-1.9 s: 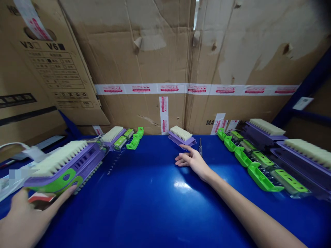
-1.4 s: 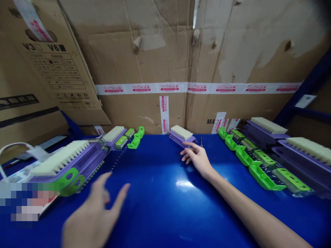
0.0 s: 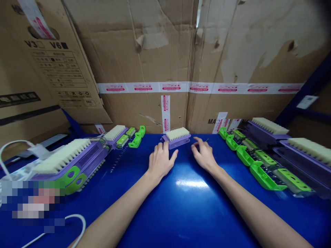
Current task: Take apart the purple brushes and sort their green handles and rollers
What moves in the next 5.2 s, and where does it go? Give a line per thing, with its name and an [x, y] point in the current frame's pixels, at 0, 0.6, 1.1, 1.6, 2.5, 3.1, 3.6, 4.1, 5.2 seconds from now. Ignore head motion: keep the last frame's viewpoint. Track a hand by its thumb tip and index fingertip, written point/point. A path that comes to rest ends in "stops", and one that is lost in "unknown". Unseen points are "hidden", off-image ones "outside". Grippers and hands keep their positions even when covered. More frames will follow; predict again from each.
left hand: [175, 151]/[167, 144] [161, 147]/[157, 144] [118, 158]/[117, 157] [119, 142]/[116, 140] [136, 132]/[131, 130] [179, 134]/[176, 127] [177, 132]/[168, 127] [176, 133]/[170, 130] unknown
right hand: [194, 145]/[192, 138] [190, 150]/[188, 143] [190, 150]/[188, 143] [190, 151]/[188, 143] [190, 151]/[188, 144] [195, 149]/[192, 133] [192, 155]/[184, 136] [191, 155]/[189, 134] [193, 154]/[187, 137]

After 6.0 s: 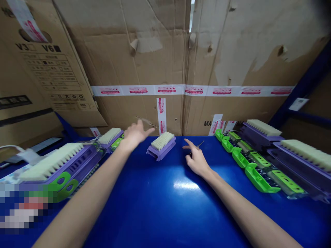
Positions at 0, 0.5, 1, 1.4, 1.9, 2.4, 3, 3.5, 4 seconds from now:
purple brush with white bristles: [110, 138] [113, 137] [111, 137] [110, 129] [140, 146] [153, 180] [120, 175] [133, 186] [146, 189]
left hand: [154, 129]/[141, 125] [124, 134]/[106, 129] [122, 132]/[109, 128] [120, 124]/[107, 119] [142, 141]/[137, 128] [144, 199]/[151, 161] [142, 161]/[137, 133] [174, 208]/[179, 181] [145, 207]/[152, 180]

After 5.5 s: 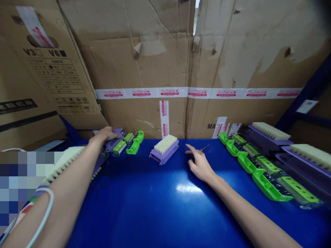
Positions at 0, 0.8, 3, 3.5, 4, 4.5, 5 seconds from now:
purple brush with white bristles: [112, 138] [106, 143] stops
purple brush with green handle: [61, 167] [61, 167] [61, 175] [85, 164] [174, 150] [174, 157] [173, 156]
clear plastic roller cover: hidden hidden hidden [130, 134] [190, 148] [191, 156] [189, 155]
small roller with green end: hidden hidden hidden [128, 133] [189, 148] hidden hidden
left hand: [122, 135]/[115, 133] [146, 131]/[138, 127] [100, 142]/[83, 128] [118, 151]/[116, 129] [172, 156]/[181, 142] [179, 162]/[181, 144] [180, 162]/[179, 145]
right hand: [192, 161]/[185, 145] [191, 161]/[185, 145] [191, 161]/[185, 146] [192, 161]/[186, 146] [191, 149]/[193, 138] [189, 148]/[189, 139] [188, 147]/[188, 140]

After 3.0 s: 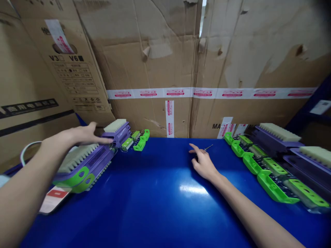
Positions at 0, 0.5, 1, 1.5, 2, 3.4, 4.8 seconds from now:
purple brush with green handle: [83, 163] [107, 150] [178, 147] [178, 153] [177, 152] [177, 157] [171, 150]
clear plastic roller cover: hidden [137, 131] [194, 147] [194, 154] [193, 153] [194, 157] [196, 152]
small roller with green end: hidden [136, 130] [193, 147] hidden hidden hidden [186, 152]
left hand: [111, 138]/[96, 125] [127, 146]/[125, 127] [176, 153]/[185, 141] [183, 160]/[186, 143] [184, 159]/[183, 143] [189, 164]/[188, 149] [180, 159]/[179, 142]
right hand: [195, 159]/[189, 144] [195, 159]/[190, 145] [195, 148]/[197, 137] [193, 146]/[193, 138] [192, 145]/[192, 138] [193, 145]/[190, 143] [191, 150]/[194, 142]

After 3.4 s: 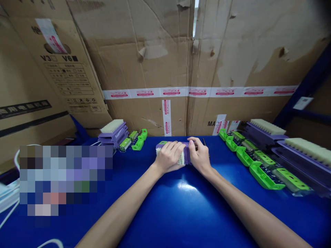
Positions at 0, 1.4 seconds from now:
purple brush with green handle: [174, 154] [169, 148]
left hand: [186, 159]/[185, 145] [178, 156]/[176, 140]

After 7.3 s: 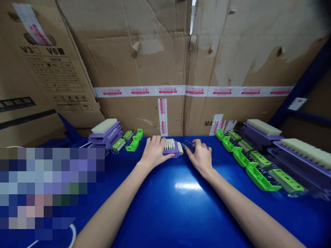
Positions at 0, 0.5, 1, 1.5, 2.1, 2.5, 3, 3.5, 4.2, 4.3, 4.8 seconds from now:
purple brush with green handle: [166, 147] [166, 148] [163, 146] [162, 143] [162, 141] [159, 145] stops
small roller with green end: [180, 148] [179, 148] [179, 145] [177, 142] [177, 142] [175, 143] [175, 144] [175, 143] [181, 135] [185, 136] [192, 141]
small screwdriver: hidden [201, 143] [201, 144] [192, 139] [189, 143] [186, 145] [183, 148] [188, 144] [194, 139] [196, 136] [196, 135]
left hand: [174, 154]/[166, 141] [174, 156]/[165, 144] [170, 155]/[165, 137] [171, 151]/[164, 142] [176, 140]/[173, 132] [176, 142]/[175, 137] [175, 143]/[176, 138] [177, 141]/[174, 138] [184, 135]/[179, 134] [188, 134]/[181, 134] [178, 138]/[172, 136]
right hand: [188, 147]/[192, 143] [202, 144]/[204, 144] [204, 147]/[204, 142] [197, 143]/[194, 139] [193, 145]/[189, 143] [189, 148]/[186, 145] [185, 152]/[182, 144] [192, 150]/[189, 139] [194, 144]/[194, 134] [192, 144]/[195, 133] [189, 143]/[194, 139]

